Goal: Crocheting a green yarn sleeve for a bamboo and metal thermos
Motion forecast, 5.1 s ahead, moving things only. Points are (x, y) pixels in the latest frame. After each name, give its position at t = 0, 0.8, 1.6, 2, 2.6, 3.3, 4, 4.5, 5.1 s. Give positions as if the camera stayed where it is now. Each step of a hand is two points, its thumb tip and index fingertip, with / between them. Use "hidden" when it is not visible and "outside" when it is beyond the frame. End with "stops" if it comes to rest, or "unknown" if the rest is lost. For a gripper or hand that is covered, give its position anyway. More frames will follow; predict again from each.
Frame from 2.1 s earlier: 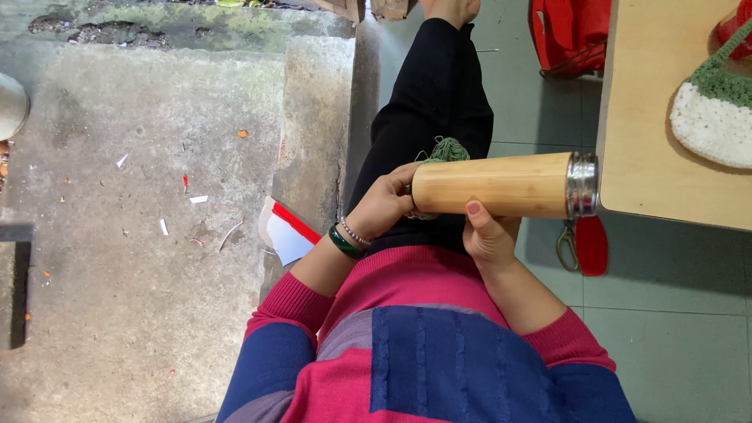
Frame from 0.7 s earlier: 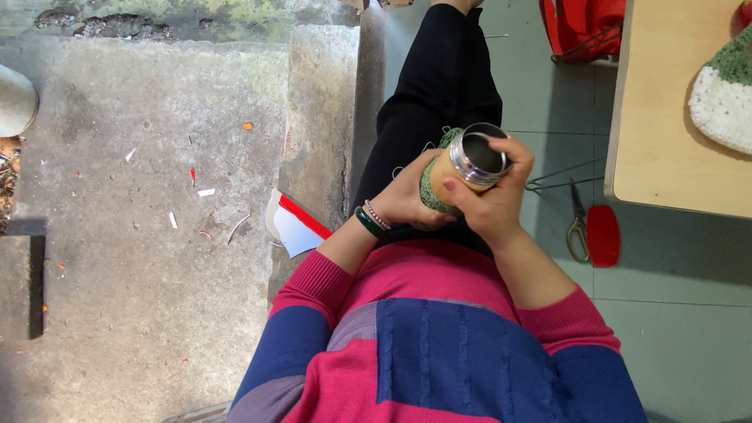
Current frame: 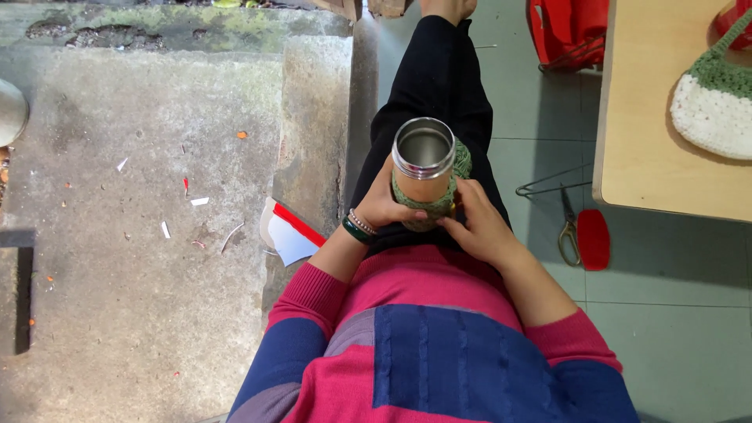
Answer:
bamboo and metal thermos: (423, 170) (437, 226) (452, 183) (508, 157) (462, 135) (470, 222) (436, 153) (423, 193) (422, 175)
green crocheted sleeve: (425, 206) (441, 196) (453, 220) (467, 178) (461, 188) (464, 264) (434, 199) (437, 241) (436, 228)
yellow crochet hook: (452, 208) (481, 233) (506, 223) (565, 201) (551, 200) (546, 221) (540, 246) hidden hidden
left hand: (431, 217)/(418, 145) (442, 268)/(434, 198) (450, 138)/(447, 173) (510, 233)/(526, 92) (470, 102)/(444, 36) (493, 163)/(486, 161) (413, 184)/(438, 132) (420, 246)/(430, 167) (450, 209)/(385, 151)
right hand: (442, 220)/(448, 177) (463, 220)/(464, 212) (484, 190)/(488, 178) (544, 158)/(552, 147) (553, 169)/(541, 130) (455, 253)/(460, 168) (547, 217)/(553, 188) outside outside

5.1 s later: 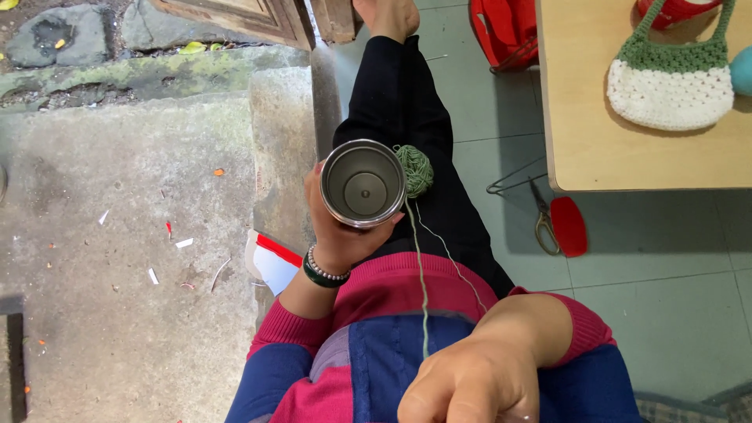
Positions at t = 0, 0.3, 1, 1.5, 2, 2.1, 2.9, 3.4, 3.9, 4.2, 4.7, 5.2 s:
bamboo and metal thermos: (364, 188) (354, 196) (313, 242) (380, 227) (395, 208) (389, 197) (351, 183) (357, 148) (435, 81) (491, 105) (401, 126) (454, 149)
green crocheted sleeve: (384, 237) (382, 231) (330, 288) (379, 270) (392, 237) (374, 222) (351, 207) (352, 180) (415, 152) (466, 172) (385, 171) (413, 181)
left hand: (399, 217)/(322, 171) (373, 248)/(360, 196) (299, 225)/(355, 188) (368, 271)/(398, 206) (404, 251)/(392, 176) (400, 230)/(370, 162) (365, 216)/(335, 167) (371, 192)/(337, 127) (249, 126)/(340, 62) (376, 167)/(431, 168) (356, 166)/(386, 164) (375, 173)/(387, 164)
right hand: outside outside (489, 422)/outside (427, 225)/(423, 216) (429, 207)/(426, 196) (417, 202)/(412, 184) (386, 199)/(385, 177) (369, 183)/(368, 147) (408, 164)/(407, 75) (420, 168)/(423, 90) (391, 215)/(455, 86) (424, 174)/(450, 96)

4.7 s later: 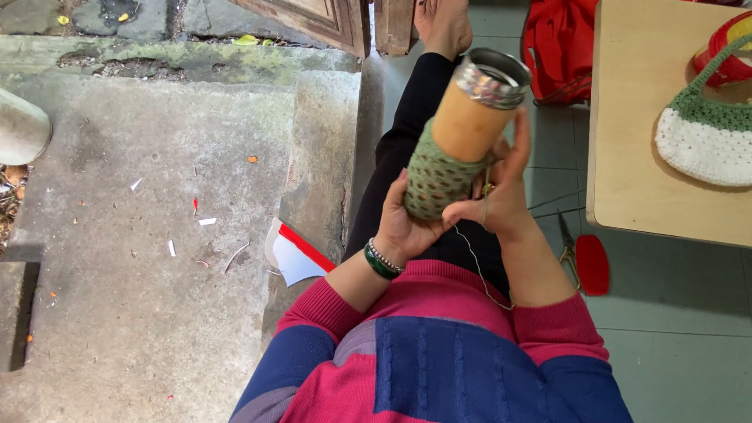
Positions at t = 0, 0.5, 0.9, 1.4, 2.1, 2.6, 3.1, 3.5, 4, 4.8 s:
bamboo and metal thermos: (463, 139) (512, 167) (451, 184) (449, 223) (440, 222) (438, 222) (429, 156) (391, 139) (428, 145) (466, 191)
green crocheted sleeve: (439, 179) (465, 192) (436, 222) (442, 261) (432, 260) (432, 259) (423, 207) (389, 183) (429, 189) (438, 224)
left hand: (410, 170)/(440, 173) (428, 180)/(438, 173) (471, 231)/(437, 139) (464, 237)/(457, 182) (476, 219)/(438, 168) (463, 249)/(413, 171) (438, 185)/(386, 87) (373, 158)/(413, 87) (438, 200)/(352, 52) (343, 258)/(394, 144)
right hand: (439, 221)/(524, 109) (483, 186)/(515, 118) (450, 187)/(510, 132) (446, 176)/(447, 156) (419, 175)/(450, 181) (420, 167)/(446, 172) (407, 176)/(439, 87) (439, 219)/(458, 106) (421, 245)/(449, 139) (417, 243)/(450, 166)

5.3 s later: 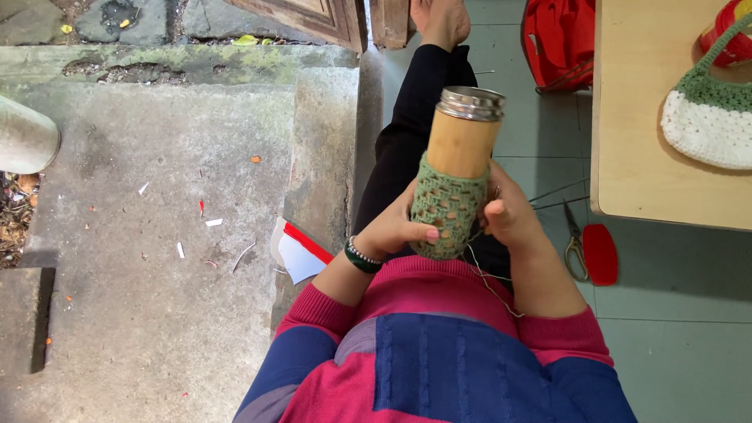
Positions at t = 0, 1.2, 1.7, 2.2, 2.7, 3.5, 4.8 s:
bamboo and metal thermos: (455, 172) (496, 162) (515, 168) (714, 144) (709, 148) (700, 147) (700, 147)
green crocheted sleeve: (445, 211) (438, 232) (423, 231) (396, 208) (396, 210) (454, 223) (439, 263)
yellow crochet hook: hidden (538, 180) hidden hidden hidden hidden (539, 296)
left hand: (442, 237)/(439, 163) (427, 225)/(463, 200) (402, 205)/(448, 185) (368, 185)/(427, 179) (376, 176)/(438, 188) (458, 211)/(460, 172) (443, 217)/(448, 211)
right hand: (498, 207)/(464, 153) (526, 118)/(552, 76) (540, 152)/(561, 110) outside (649, 163)/(665, 138) (468, 207)/(469, 210) (528, 287)/(526, 254)

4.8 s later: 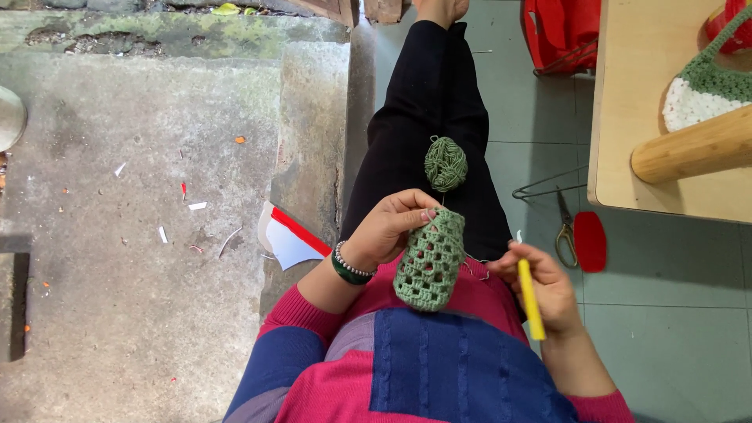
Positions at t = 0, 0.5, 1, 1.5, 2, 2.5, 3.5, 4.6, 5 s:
green crocheted sleeve: (430, 261) (438, 276) (439, 278) (437, 278) (449, 263) (467, 208) (474, 234) (452, 250) (448, 264)
yellow crochet hook: (529, 291) (530, 273) (525, 273) (511, 275) (508, 272) (486, 275) (545, 205) (529, 237) (535, 218)
left hand: (435, 214)/(440, 208) (459, 230)/(468, 222) (457, 231)/(466, 224) (460, 239)/(470, 227) (458, 236)/(460, 230) (456, 236)/(463, 234) (435, 228)/(443, 235) (453, 232)/(460, 189) (456, 241)/(467, 201)
right hand: (518, 282)/(517, 249) (485, 255)/(491, 247) (479, 255)/(483, 249) (470, 255)/(474, 247) (476, 248)/(471, 241) (464, 244)/(460, 241) (509, 209)/(506, 206) (485, 227)/(488, 223) (501, 229)/(500, 224)

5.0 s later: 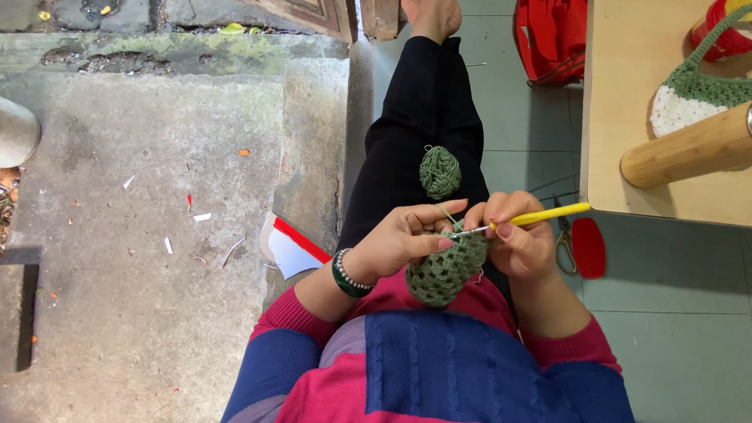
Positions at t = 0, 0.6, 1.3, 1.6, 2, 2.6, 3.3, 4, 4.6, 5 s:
green crocheted sleeve: (445, 266) (439, 261) (439, 260) (433, 256) (445, 223) (448, 239) (455, 244) (441, 264) (450, 226) (435, 189)
yellow crochet hook: (529, 219) (476, 274) (508, 221) (500, 218) (489, 214) (518, 240) (517, 260) (529, 271) (497, 226) (483, 223)
left hand: (453, 243)/(463, 204) (451, 237)/(455, 194) (450, 228)/(461, 207) (451, 223)/(458, 197) (445, 200)/(441, 167) (450, 228)/(440, 179) (455, 245)/(456, 191) (447, 252)/(460, 212) (452, 230)/(458, 193) (448, 208)/(441, 179)
right hand: (496, 231)/(495, 226) (451, 244)/(447, 242) (487, 226)/(478, 223) (491, 213)/(474, 205) (482, 210)/(468, 194) (495, 238)/(483, 224) (491, 257)/(481, 246) (498, 270)/(486, 261) (488, 222)/(472, 215) (479, 218)/(466, 205)

